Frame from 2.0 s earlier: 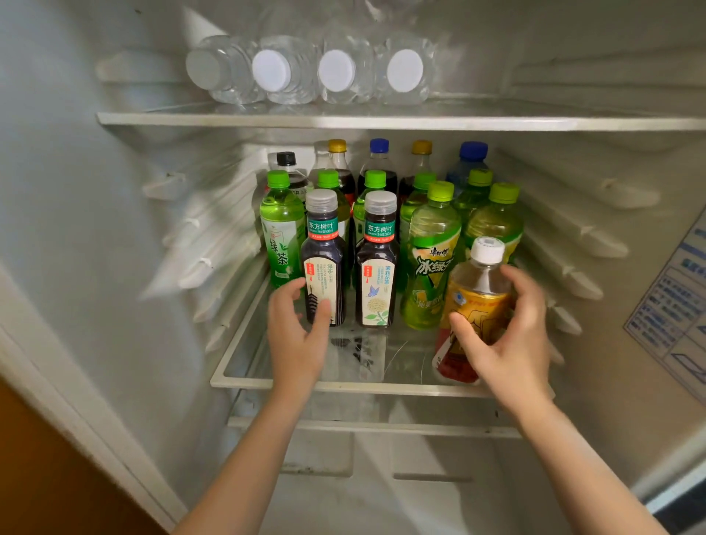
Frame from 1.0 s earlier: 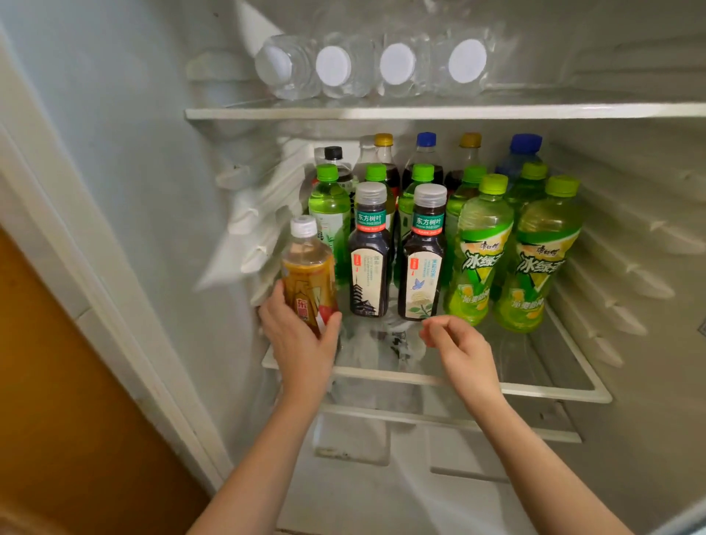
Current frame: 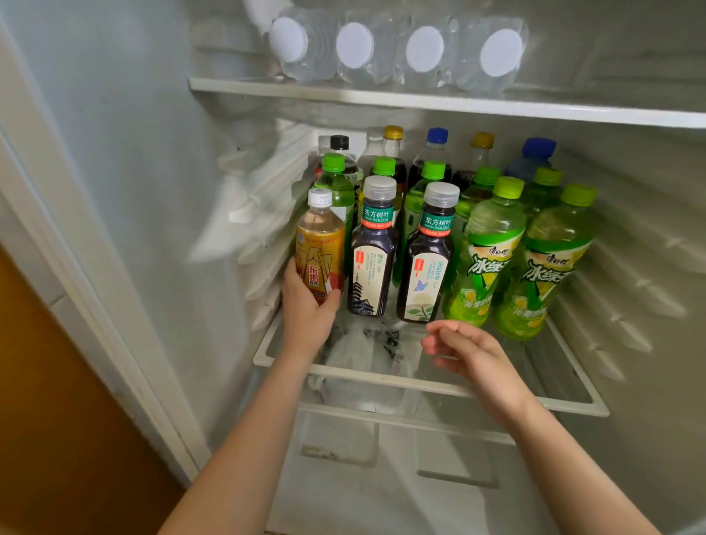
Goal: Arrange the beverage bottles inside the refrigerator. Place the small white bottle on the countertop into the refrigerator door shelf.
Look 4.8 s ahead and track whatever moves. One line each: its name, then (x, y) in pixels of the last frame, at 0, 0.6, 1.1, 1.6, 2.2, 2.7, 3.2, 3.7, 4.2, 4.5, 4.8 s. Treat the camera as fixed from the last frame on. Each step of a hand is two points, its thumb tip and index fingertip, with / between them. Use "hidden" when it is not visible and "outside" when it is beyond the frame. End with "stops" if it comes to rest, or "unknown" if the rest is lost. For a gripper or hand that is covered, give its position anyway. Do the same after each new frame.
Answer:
left hand: (339, 288)/(299, 251) (343, 289)/(294, 254) (333, 353)/(320, 322) outside outside unknown
right hand: (438, 330)/(424, 329) (448, 331)/(438, 324) (489, 393)/(481, 382) outside unknown

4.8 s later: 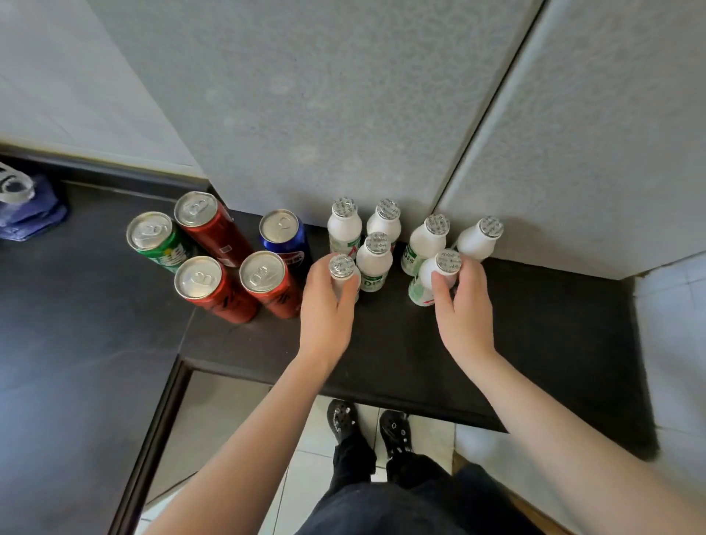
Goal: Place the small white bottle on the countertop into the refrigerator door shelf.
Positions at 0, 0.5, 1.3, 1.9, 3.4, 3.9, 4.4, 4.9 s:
small white AD milk bottle: (344, 280) (330, 398) outside hidden hidden hidden hidden hidden
small white AD milk bottle: (434, 278) (401, 346) outside hidden hidden hidden hidden hidden
left hand: (352, 276)/(348, 255) (314, 368)/(320, 371) outside unknown
right hand: (438, 272)/(447, 258) (403, 330)/(405, 311) outside unknown

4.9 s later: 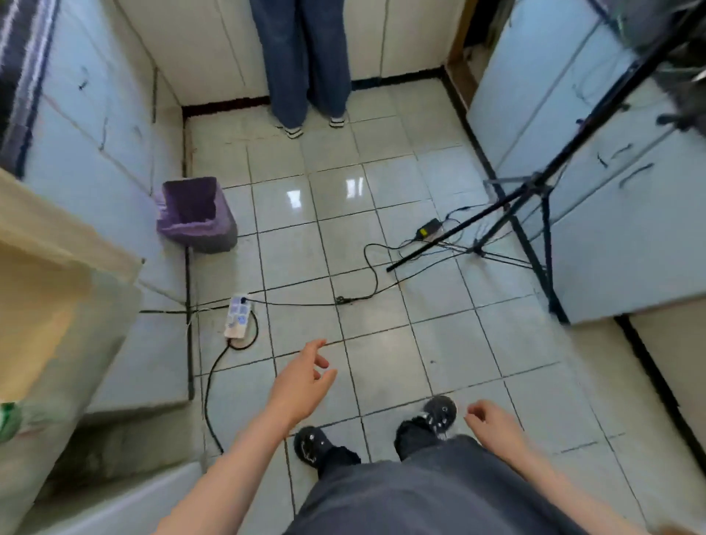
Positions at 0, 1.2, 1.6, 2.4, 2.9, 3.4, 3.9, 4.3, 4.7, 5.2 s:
small white AD milk bottle: hidden outside outside outside outside outside outside outside (572, 448) (221, 442)
left hand: (334, 366)/(326, 339) outside outside outside outside outside outside outside outside outside
right hand: (465, 416)/(465, 413) outside outside outside outside outside outside outside (562, 439)/(565, 440) (187, 433)/(179, 441)

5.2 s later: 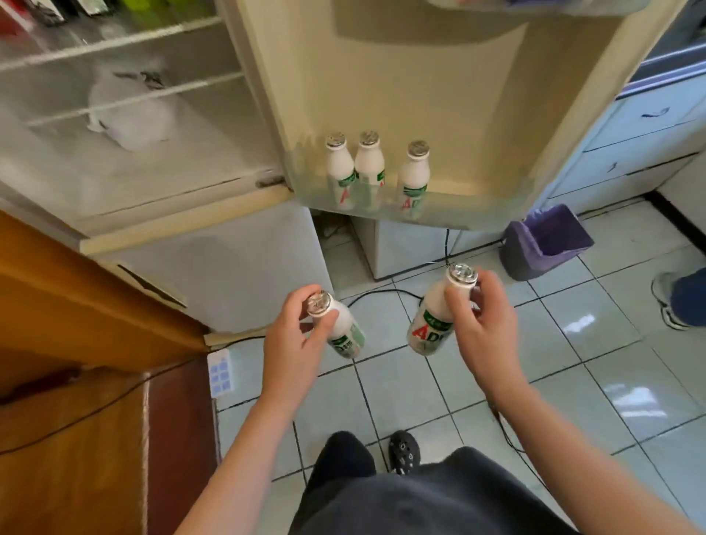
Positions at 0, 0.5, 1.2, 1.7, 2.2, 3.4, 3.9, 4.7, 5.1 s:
small white AD milk bottle: (336, 325) (291, 146) (305, 142) (306, 160) stops
small white AD milk bottle: (439, 311) (458, 153) (451, 176) stops
left hand: (332, 310)/(328, 292) (280, 120)/(269, 85) (307, 119)/(299, 104) (306, 146)/(301, 124) (401, 211)/(405, 208) outside outside unknown
right hand: (444, 285)/(448, 282) (459, 121)/(471, 112) (439, 157)/(450, 147) (434, 169)/(453, 157) (489, 288)/(507, 274) outside outside unknown

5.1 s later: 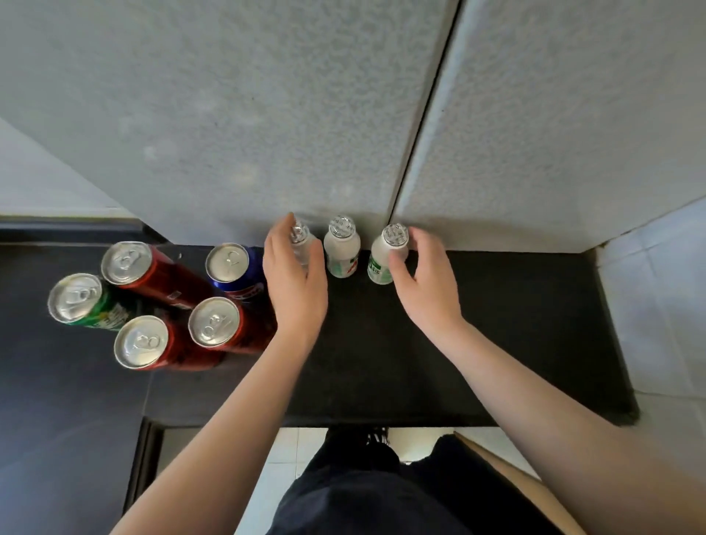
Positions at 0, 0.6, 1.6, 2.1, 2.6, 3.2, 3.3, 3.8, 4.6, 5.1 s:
small white AD milk bottle: (301, 247) (320, 271) outside outside outside hidden hidden hidden hidden hidden
small white AD milk bottle: (386, 254) (394, 275) outside outside outside hidden hidden hidden hidden hidden
left hand: (313, 243)/(290, 215) (319, 262)/(304, 235) outside outside unknown
right hand: (392, 248)/(402, 230) (392, 261)/(399, 251) outside outside unknown

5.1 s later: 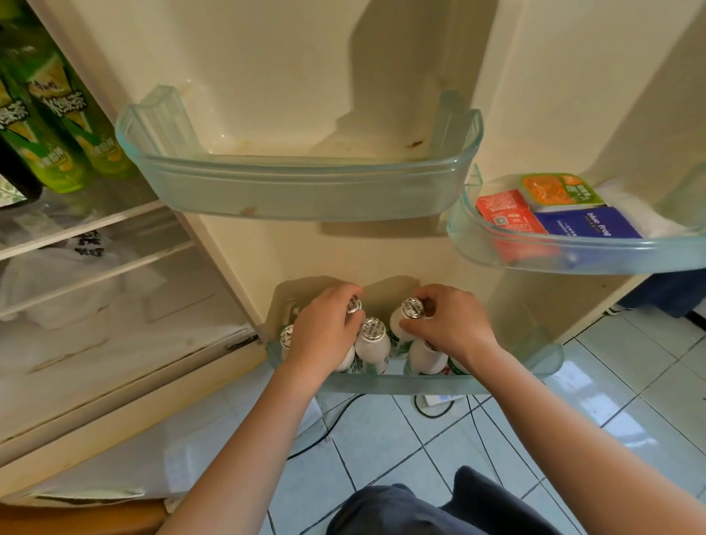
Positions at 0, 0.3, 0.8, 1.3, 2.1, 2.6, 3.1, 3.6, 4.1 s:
left hand: (360, 304)/(359, 285) (361, 306)/(360, 287) (386, 365)/(392, 353) outside outside unknown
right hand: (402, 319)/(408, 296) (399, 320)/(400, 297) (491, 374)/(482, 370) outside unknown

